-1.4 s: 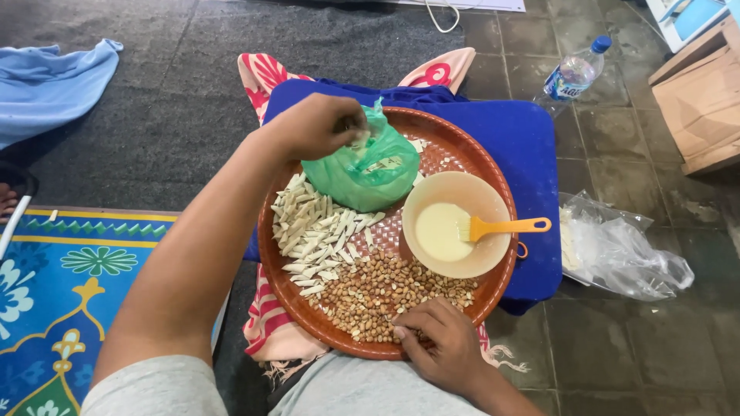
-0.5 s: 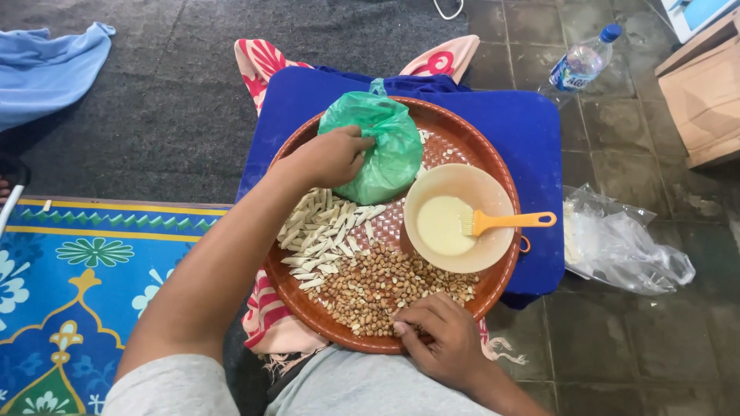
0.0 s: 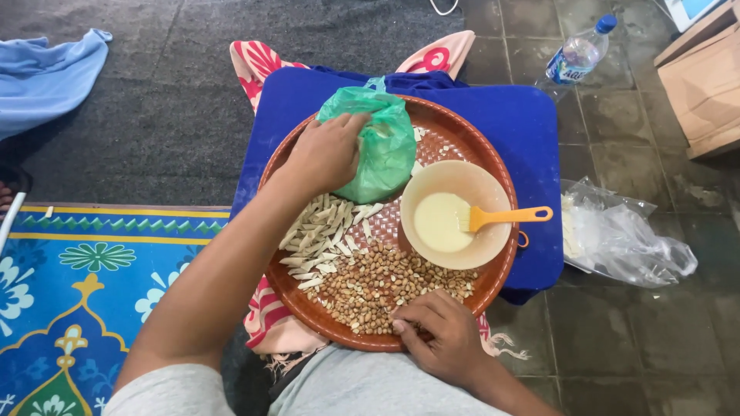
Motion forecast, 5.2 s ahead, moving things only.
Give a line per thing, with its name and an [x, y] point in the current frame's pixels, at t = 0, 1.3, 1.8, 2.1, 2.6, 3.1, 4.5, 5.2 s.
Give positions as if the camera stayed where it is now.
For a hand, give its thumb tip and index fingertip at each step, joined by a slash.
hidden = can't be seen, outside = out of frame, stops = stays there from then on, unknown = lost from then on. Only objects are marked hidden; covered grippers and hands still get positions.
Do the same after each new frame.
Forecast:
small square dough wrapper: hidden [393, 232] [407, 268] [406, 265] [414, 271] [423, 272] [431, 258] [429, 262]
left hand: [353, 142]/[366, 112] [381, 247]/[387, 225] [397, 278]/[396, 265] [398, 279]/[395, 264] [408, 287]/[405, 274] [411, 288]/[415, 273] [423, 274]/[420, 260] [424, 272]/[420, 255]
right hand: [398, 324]/[398, 317] [423, 295]/[427, 279] [429, 297]/[437, 285] [429, 295]/[434, 281] [424, 294]/[429, 283] [430, 290]/[435, 277] [435, 273]/[436, 264] [463, 267]/[472, 249]

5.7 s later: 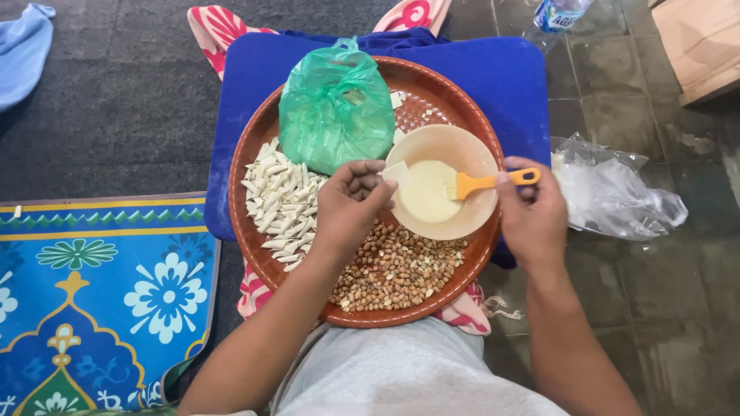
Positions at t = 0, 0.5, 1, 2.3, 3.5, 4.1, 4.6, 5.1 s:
orange pastry brush: [489, 181] [486, 187] [490, 199] [489, 197] stops
small square dough wrapper: [395, 174] [405, 175] [409, 174] [414, 173] [422, 175] [425, 179] [430, 188] [431, 191]
left hand: [392, 184]/[382, 168] [401, 185]/[388, 172] [406, 181]/[394, 163] [411, 180]/[398, 166] [424, 186]/[407, 164] [421, 186]/[406, 166] [423, 191]/[408, 170] [425, 195]/[411, 172]
right hand: [500, 177]/[509, 164] [494, 184]/[481, 176] [500, 206]/[489, 193] [504, 208]/[494, 195] [511, 201]/[495, 189] [521, 203]/[505, 191] [514, 204]/[499, 194] [514, 206]/[499, 194]

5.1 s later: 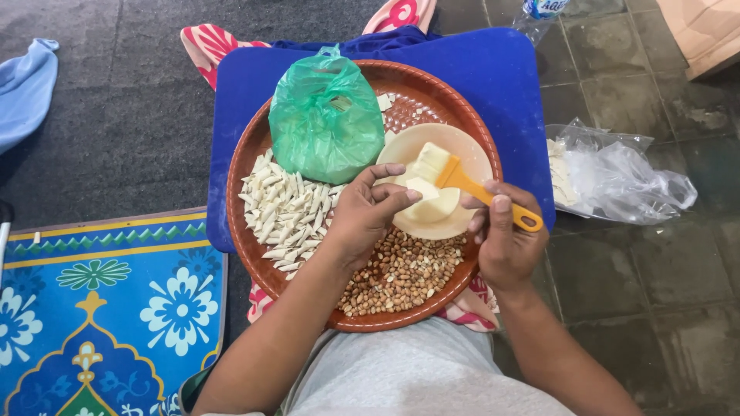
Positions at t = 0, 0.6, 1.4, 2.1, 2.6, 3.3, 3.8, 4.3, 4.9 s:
small square dough wrapper: [422, 190] [418, 181] [398, 165] [396, 181] [415, 210] [422, 217] [424, 218] [426, 220] [432, 226]
left hand: [415, 194]/[401, 172] [411, 190]/[396, 168] [391, 176]/[377, 157] [385, 194]/[375, 179] [408, 223]/[389, 220] [414, 233]/[394, 227] [423, 238]/[392, 220] [424, 238]/[388, 215] [429, 242]/[397, 217]
right hand: [506, 198]/[491, 187] [516, 200]/[501, 187] [514, 204]/[500, 192] [490, 160]/[501, 140] [427, 233]/[422, 221] [427, 232]/[426, 224] [434, 230]/[432, 224] [434, 235]/[429, 231] [441, 240]/[437, 218]

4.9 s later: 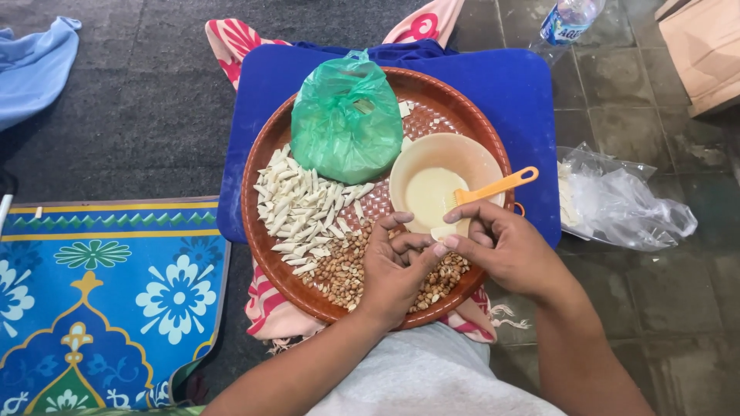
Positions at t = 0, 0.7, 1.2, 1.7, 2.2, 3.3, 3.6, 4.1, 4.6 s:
small square dough wrapper: [444, 233] [441, 239] [435, 235] [429, 229] [428, 222] [438, 220] [438, 218] [440, 209] [444, 193]
left hand: [441, 249]/[410, 222] [433, 245]/[411, 215] [426, 236]/[406, 206] [420, 236]/[396, 202] [422, 231]/[392, 198] [439, 225]/[404, 194] [439, 220]/[404, 192] [437, 214]/[406, 194] [440, 199]/[419, 181]
right hand: [453, 247]/[450, 226] [451, 249]/[442, 235] [452, 244]/[439, 227] [441, 257]/[436, 227] [434, 254]/[432, 223] [445, 241]/[439, 219] [441, 239]/[438, 213] [440, 239]/[440, 203] [446, 232]/[448, 188]

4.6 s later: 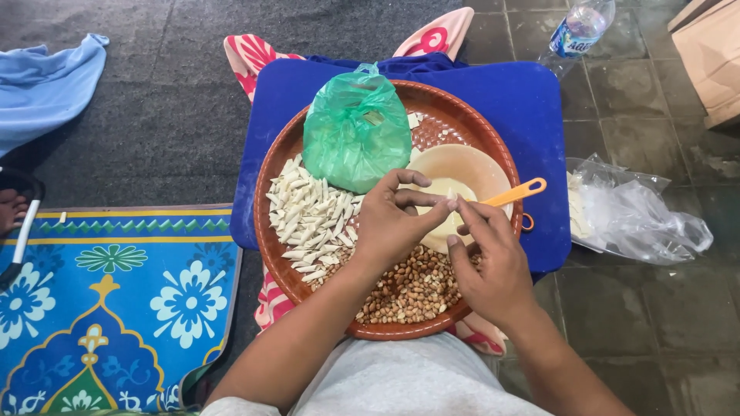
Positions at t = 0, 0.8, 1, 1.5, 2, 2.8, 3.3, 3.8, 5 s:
small square dough wrapper: [452, 198] [453, 194] [453, 194] [452, 195] [442, 195] [443, 205] [430, 192] [436, 199] [452, 187]
left hand: [448, 203]/[427, 186] [448, 200]/[427, 179] [453, 199]/[431, 178] [449, 200]/[431, 175] [441, 198]/[418, 167] [438, 211]/[417, 167] [428, 199]/[407, 165] [436, 199]/[412, 167] [443, 200]/[418, 145]
right hand: [454, 237]/[456, 193] [450, 238]/[457, 195] [449, 237]/[457, 195] [450, 235]/[457, 192] [455, 226]/[458, 189] [457, 230]/[452, 207] [470, 247]/[472, 219] [548, 342]/[548, 345] [445, 270]/[487, 186]

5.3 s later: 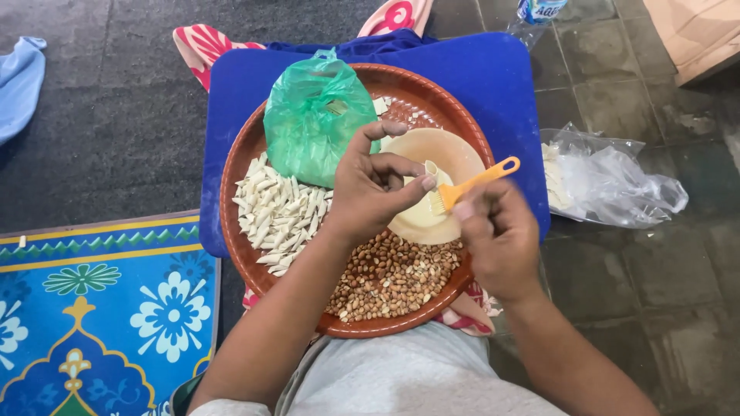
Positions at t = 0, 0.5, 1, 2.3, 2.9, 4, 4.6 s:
small square dough wrapper: [431, 173] [440, 177] [433, 190] [297, 252] [322, 261] [318, 239] [288, 194]
left hand: [425, 180]/[399, 130] [435, 188]/[413, 131] [428, 197]/[411, 137] [291, 259]/[278, 218] [316, 270]/[309, 229] [314, 246]/[303, 219] [286, 207]/[273, 180]
right hand: [453, 210]/[460, 203] [483, 199]/[456, 189] [491, 203]/[478, 189] [448, 259]/[447, 257] [384, 293]/[371, 281] [382, 296]/[375, 289] [336, 315]/[330, 301]

